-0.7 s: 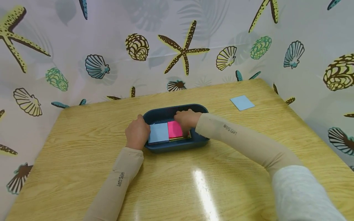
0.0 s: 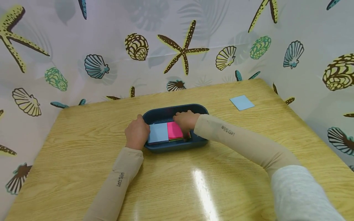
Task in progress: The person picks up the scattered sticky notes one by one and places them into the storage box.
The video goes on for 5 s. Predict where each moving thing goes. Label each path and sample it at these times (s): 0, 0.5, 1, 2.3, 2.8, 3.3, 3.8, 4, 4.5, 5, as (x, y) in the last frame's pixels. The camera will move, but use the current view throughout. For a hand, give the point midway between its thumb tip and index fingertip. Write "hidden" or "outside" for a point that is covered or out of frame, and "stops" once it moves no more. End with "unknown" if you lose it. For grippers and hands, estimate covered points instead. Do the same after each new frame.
light blue sticky note pad: (242, 103) (242, 103) (242, 103) (240, 104) (240, 103) (240, 102) (240, 103) (240, 103) (238, 103) (221, 91)
right hand: (180, 130) (179, 111) (227, 90) (238, 103) (240, 101) (240, 101) (238, 103) (239, 100) (236, 103) (220, 94)

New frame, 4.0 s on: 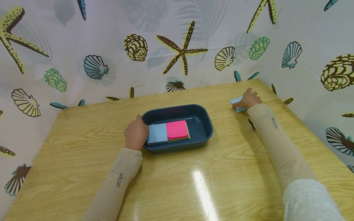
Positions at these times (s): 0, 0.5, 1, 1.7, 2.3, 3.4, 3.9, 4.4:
light blue sticky note pad: (238, 104) (237, 103) (220, 92) (183, 102) (175, 124) (175, 130) (177, 129) (177, 129)
right hand: (238, 100) (235, 103) (219, 94) (185, 105) (178, 125) (176, 131) (208, 112) unknown

